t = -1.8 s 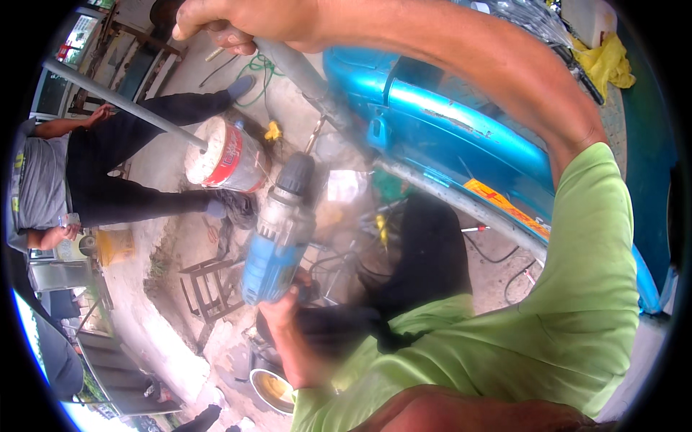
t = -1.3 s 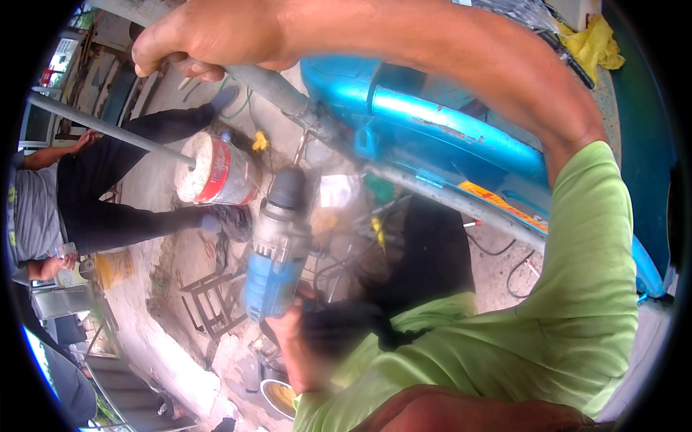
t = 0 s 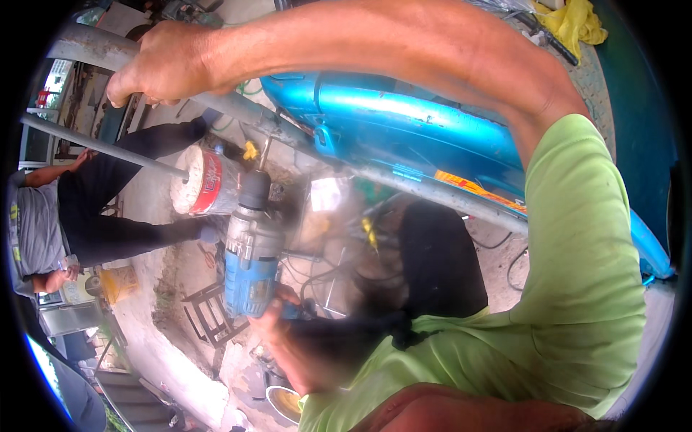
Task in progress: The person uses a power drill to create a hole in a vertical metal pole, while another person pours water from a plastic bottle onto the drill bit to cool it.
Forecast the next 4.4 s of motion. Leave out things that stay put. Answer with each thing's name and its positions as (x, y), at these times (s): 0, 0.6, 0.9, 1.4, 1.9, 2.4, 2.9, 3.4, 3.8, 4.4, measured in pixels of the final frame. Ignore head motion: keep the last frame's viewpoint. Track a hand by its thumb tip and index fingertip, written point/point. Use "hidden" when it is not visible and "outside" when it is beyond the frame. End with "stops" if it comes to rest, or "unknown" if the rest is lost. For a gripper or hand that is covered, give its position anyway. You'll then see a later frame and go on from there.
blue and silver power drill: (252, 248) (254, 246) (257, 250) (255, 249) (254, 248) (257, 247) (257, 250) (258, 245) (257, 246) (261, 234)
left hand: (276, 302)/(277, 292) (276, 305)/(277, 296) (279, 306)/(276, 284) (278, 309)/(279, 288) (277, 308)/(281, 291) (279, 305)/(275, 279) (280, 307)/(278, 282) (278, 305)/(278, 282) (274, 308)/(280, 293) (278, 296)/(282, 273)
right hand: (111, 113)/(147, 105) (120, 112)/(147, 105) (118, 113)/(145, 106) (118, 111)/(144, 103) (117, 110)/(142, 104) (120, 105)/(145, 99) (118, 110)/(143, 105) (119, 109)/(143, 105) (121, 108)/(143, 104) (125, 106)/(145, 105)

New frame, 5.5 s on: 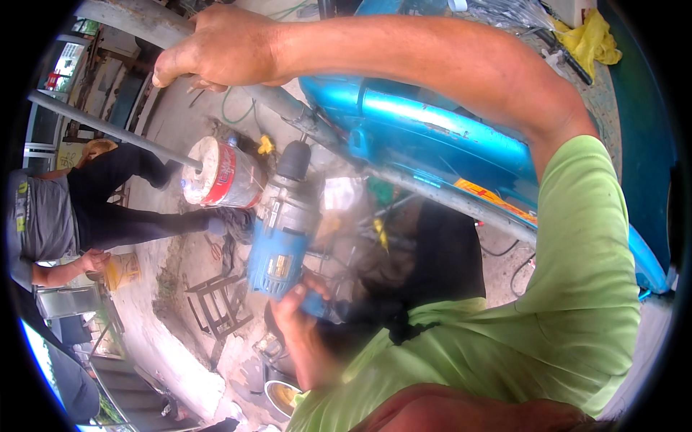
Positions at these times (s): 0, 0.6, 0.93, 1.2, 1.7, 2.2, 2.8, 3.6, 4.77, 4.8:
blue and silver power drill: (282, 225) (284, 217) (276, 256) (273, 307) (302, 259) (325, 231) (322, 214) (323, 227) (307, 259) (307, 259)
long thin metal bolt: hidden (191, 88) (193, 86) (191, 86) hidden hidden (264, 75) hidden (290, 122) (294, 123)
left hand: (298, 290)/(301, 267) (300, 282)/(303, 260) (291, 325)/(299, 306) (288, 356)/(293, 337) (311, 284)/(316, 270) (333, 253)/(337, 242) (331, 234)/(335, 224) (326, 236)/(334, 230) (281, 136)/(284, 139) (283, 135)/(287, 139)
right hand: (156, 91)/(180, 96) (155, 79)/(175, 88) (154, 76)/(172, 85) (156, 68)/(171, 80) (169, 59)/(198, 69) (251, 45)/(257, 69) (251, 35)/(252, 63) (211, 80)/(238, 94) (207, 85)/(226, 86) (207, 85)/(226, 88)

